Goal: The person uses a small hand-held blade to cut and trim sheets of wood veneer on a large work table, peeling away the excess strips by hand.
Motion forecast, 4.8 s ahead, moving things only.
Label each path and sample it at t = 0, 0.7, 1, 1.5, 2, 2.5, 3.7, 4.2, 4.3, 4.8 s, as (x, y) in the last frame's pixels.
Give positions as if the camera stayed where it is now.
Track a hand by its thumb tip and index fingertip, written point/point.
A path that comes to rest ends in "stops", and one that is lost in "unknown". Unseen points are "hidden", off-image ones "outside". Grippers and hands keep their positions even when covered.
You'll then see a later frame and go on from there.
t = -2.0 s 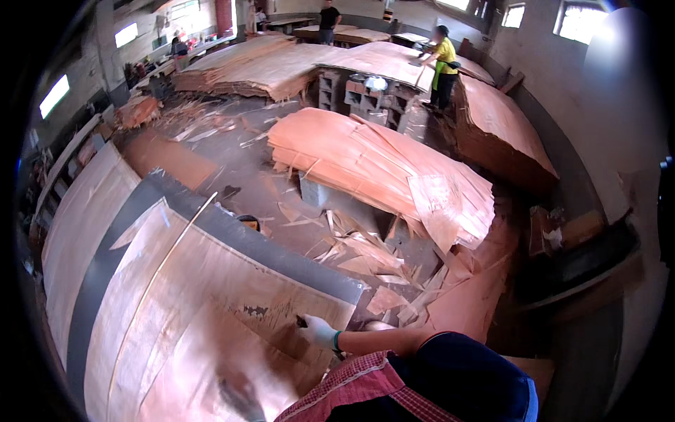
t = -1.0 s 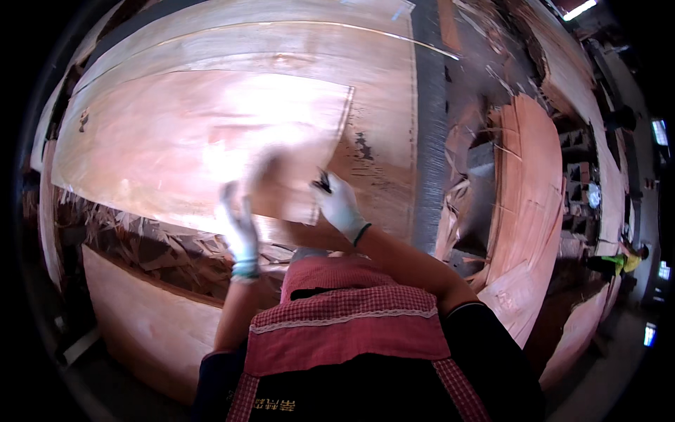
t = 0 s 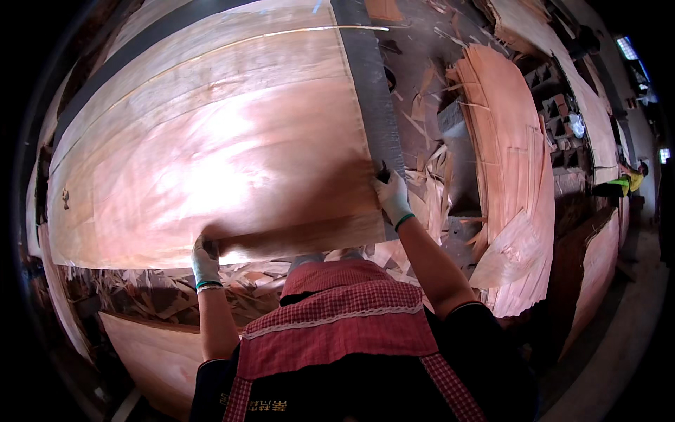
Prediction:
small black hand blade: (384, 174) (354, 175) (217, 162) (406, 218) (209, 149) (252, 130) (245, 118) (235, 121) (276, 102) (318, 145)
thin pink veneer sheet: (232, 164) (204, 185) stops
left hand: (200, 234)/(204, 231) (211, 160)/(198, 152) (201, 163)/(195, 151) (202, 159)/(190, 154) (206, 167)/(194, 159) (207, 163)/(183, 149) (220, 150)/(214, 129) (218, 150)/(212, 130) (215, 152)/(210, 131) (213, 139)/(212, 126)
right hand: (373, 179)/(381, 175) (345, 184)/(348, 177) (228, 171)/(233, 165) (417, 230)/(416, 226) (274, 142)/(269, 137) (254, 135)/(260, 133) (252, 125)/(260, 122) (249, 112)/(249, 110) (286, 100)/(286, 99) (325, 142)/(321, 134)

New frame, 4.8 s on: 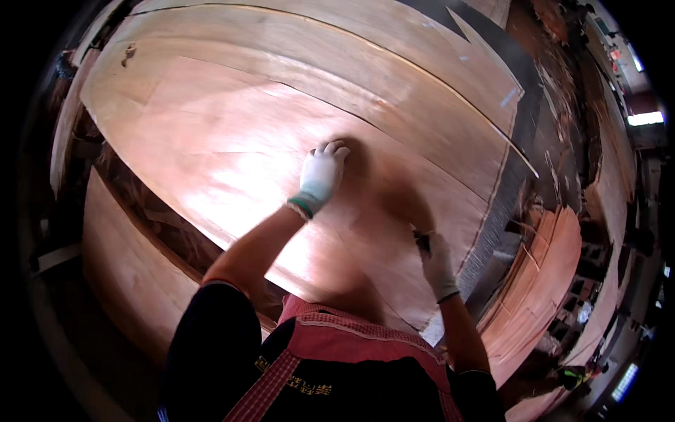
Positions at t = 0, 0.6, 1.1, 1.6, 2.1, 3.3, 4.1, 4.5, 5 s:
small black hand blade: (421, 241) (415, 234) (410, 224) (416, 216) (66, 270) (144, 47) (157, 55) stops
thin pink veneer sheet: (269, 179) (271, 165) (244, 195) (166, 249) (126, 235) (122, 108) (145, 84) (145, 84) (152, 94)
left hand: (334, 159)/(341, 142) (319, 127)/(324, 120) (204, 197)/(206, 190) (99, 324)/(96, 318) (73, 275)/(71, 271) (101, 77)/(105, 74) (138, 56)/(142, 47) (116, 63)/(116, 61) (116, 67)/(117, 59)
right hand: (428, 244)/(430, 234) (414, 234)/(416, 222) (413, 235)/(418, 225) (411, 218)/(417, 207) (72, 282)/(61, 253) (141, 54)/(145, 48) (155, 54)/(162, 50) (154, 60)/(158, 59) (153, 59)/(159, 55)

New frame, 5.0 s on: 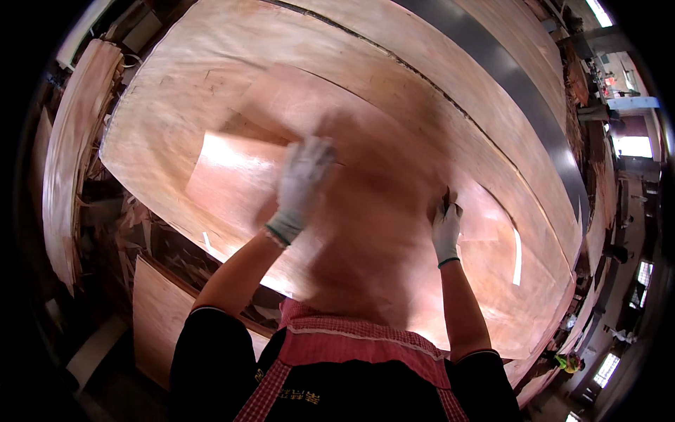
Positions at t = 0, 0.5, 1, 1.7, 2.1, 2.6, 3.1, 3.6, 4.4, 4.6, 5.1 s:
small black hand blade: (446, 200) (388, 166) (343, 192) (450, 214) (303, 90) (411, 147) (500, 197) (511, 227) (549, 394) (553, 388) hidden
thin pink veneer sheet: (337, 200) (328, 195) (328, 195) (328, 195) (328, 195) (328, 195) (328, 195) (327, 194) (384, 219) (377, 229) (336, 262)
left hand: (326, 172)/(332, 151) (279, 106)/(275, 89) (298, 110)/(298, 88) (343, 133)/(347, 113) (295, 97)/(288, 68) (325, 121)/(331, 102) (325, 122)/(328, 101) (326, 124)/(318, 119) (372, 206)/(377, 190) (352, 218)/(355, 212) (213, 234)/(221, 224)
right hand: (440, 206)/(447, 201) (387, 169)/(393, 169) (346, 198)/(349, 192) (455, 219)/(455, 208) (318, 93)/(318, 91) (424, 153)/(427, 148) (490, 204)/(499, 198) (512, 233)/(517, 230) (543, 384)/(545, 389) (550, 380)/(549, 382) (486, 378)/(484, 375)

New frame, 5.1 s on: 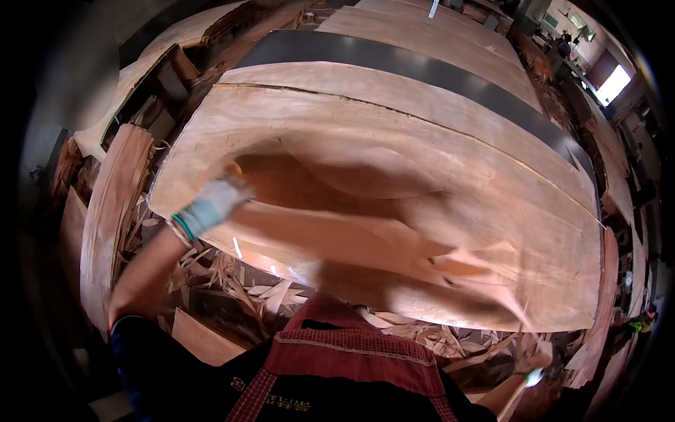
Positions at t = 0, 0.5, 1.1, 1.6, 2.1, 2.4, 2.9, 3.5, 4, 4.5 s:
small black hand blade: hidden hidden (472, 179) outside (490, 93) (531, 139) (252, 154) (285, 206) (336, 202) (407, 218)
thin pink veneer sheet: (337, 237) (254, 217) (241, 220) stops
white perforated tape strip: (433, 8) (433, 8) outside (438, 105) (439, 133) (486, 137) (256, 131) (285, 183) (314, 217) (386, 222)
left hand: (242, 200)/(248, 196) (236, 160)/(240, 153) (453, 12)/(456, 17) (415, 183)/(416, 190) (452, 35)/(477, 55) (507, 39)/(543, 81) (234, 63)/(247, 55) (287, 138)/(286, 132) (336, 159)/(335, 139) (365, 215)/(380, 202)
right hand: (546, 345)/(545, 346) (515, 402)/(514, 406) (492, 149)/(488, 148) outside (466, 77)/(463, 87) (514, 122)/(552, 79) (244, 127)/(245, 129) (286, 182)/(285, 187) (333, 200)/(337, 203) (399, 214)/(404, 220)

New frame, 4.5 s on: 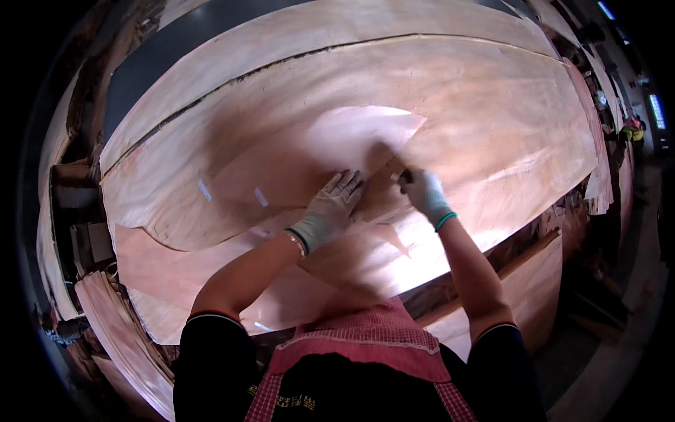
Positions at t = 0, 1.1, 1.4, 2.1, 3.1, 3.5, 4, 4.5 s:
small black hand blade: (406, 177) (480, 111) (567, 216) (596, 285) (580, 180) (576, 174) (611, 179) (598, 167)
white perforated tape strip: (385, 195) (466, 143) (548, 192) (594, 278) (578, 161) (573, 153) (609, 173) (597, 165)
left hand: (360, 207)/(367, 180) (432, 134)/(429, 119) (384, 155)/(382, 138) (590, 282)/(596, 268) (578, 147)/(578, 145) (571, 138)/(573, 129) (580, 145)/(580, 136) (592, 169)/(593, 159)
right hand: (395, 179)/(402, 180) (476, 114)/(478, 115) (574, 197)/(571, 195) (596, 280)/(598, 278) (579, 177)/(577, 178) (573, 157)/(572, 157) (609, 176)/(608, 175) (596, 168)/(597, 164)

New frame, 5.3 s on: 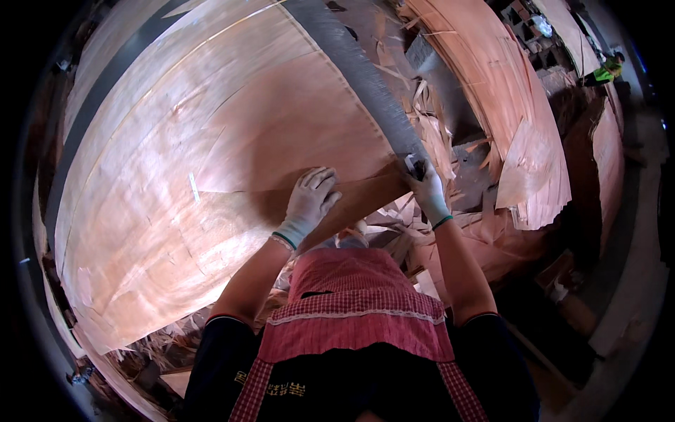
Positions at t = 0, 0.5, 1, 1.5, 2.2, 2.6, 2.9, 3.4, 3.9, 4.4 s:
small black hand blade: (418, 169) (447, 184) (368, 182) (386, 199) (358, 228) (353, 197) (370, 205) (380, 187) (468, 181) hidden
white perforated tape strip: (410, 162) (438, 170) hidden hidden (336, 196) (340, 192) (348, 185) (399, 181) (450, 179) hidden
left hand: (337, 195)/(334, 178) (330, 201)/(331, 184) (328, 192)/(333, 183) (318, 199)/(323, 187) (314, 196)/(322, 179) (319, 202)/(326, 186) (333, 197)/(337, 180) (348, 219)/(348, 189) (349, 210)/(351, 186) unknown
right hand: (403, 174)/(413, 156) (433, 164)/(432, 162) (353, 185)/(350, 184) (373, 196)/(369, 193) (345, 207)/(343, 207) (349, 196)/(351, 188) (351, 190)/(350, 190) (376, 190)/(378, 185) (457, 191)/(458, 185) (503, 218)/(492, 209)

